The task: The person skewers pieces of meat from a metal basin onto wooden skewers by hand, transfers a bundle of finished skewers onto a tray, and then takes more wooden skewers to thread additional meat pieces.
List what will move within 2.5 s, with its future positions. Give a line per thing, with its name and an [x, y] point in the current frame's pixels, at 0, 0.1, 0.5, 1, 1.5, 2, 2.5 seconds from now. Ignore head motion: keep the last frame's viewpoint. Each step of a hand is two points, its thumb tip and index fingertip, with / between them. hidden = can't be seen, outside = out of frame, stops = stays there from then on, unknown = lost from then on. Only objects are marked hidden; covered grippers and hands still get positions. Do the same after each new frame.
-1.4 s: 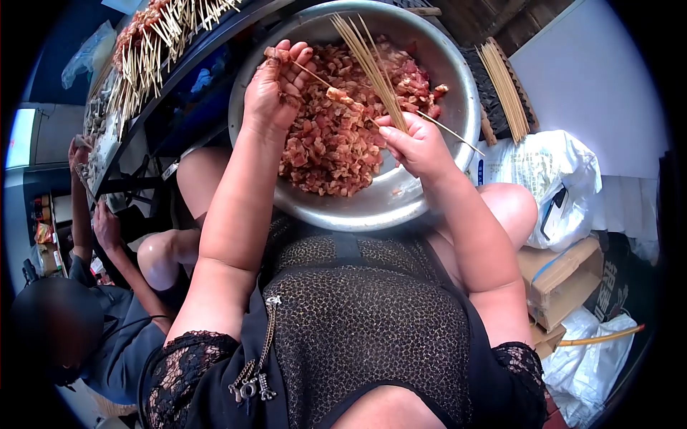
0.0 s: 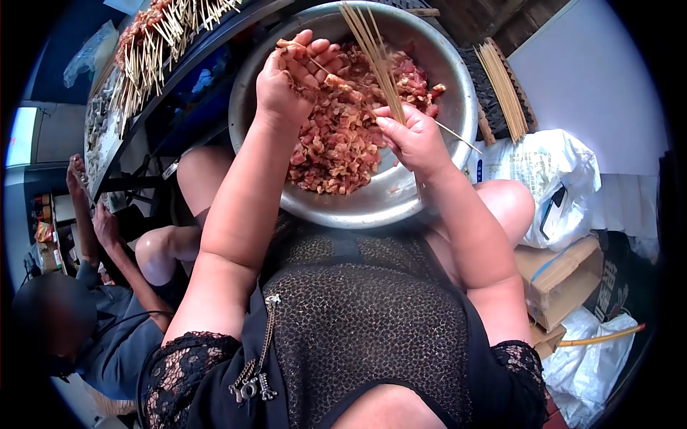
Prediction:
small piece of raw meat: [286, 44] [285, 44] [286, 46] [293, 58] [296, 56] [292, 59] [323, 69]
left hand: [288, 47]/[312, 36] [287, 49]/[309, 40] [294, 51]/[305, 52] [273, 44]/[293, 35] [281, 46]/[296, 40] [286, 46]/[303, 42] [314, 57]/[328, 58]

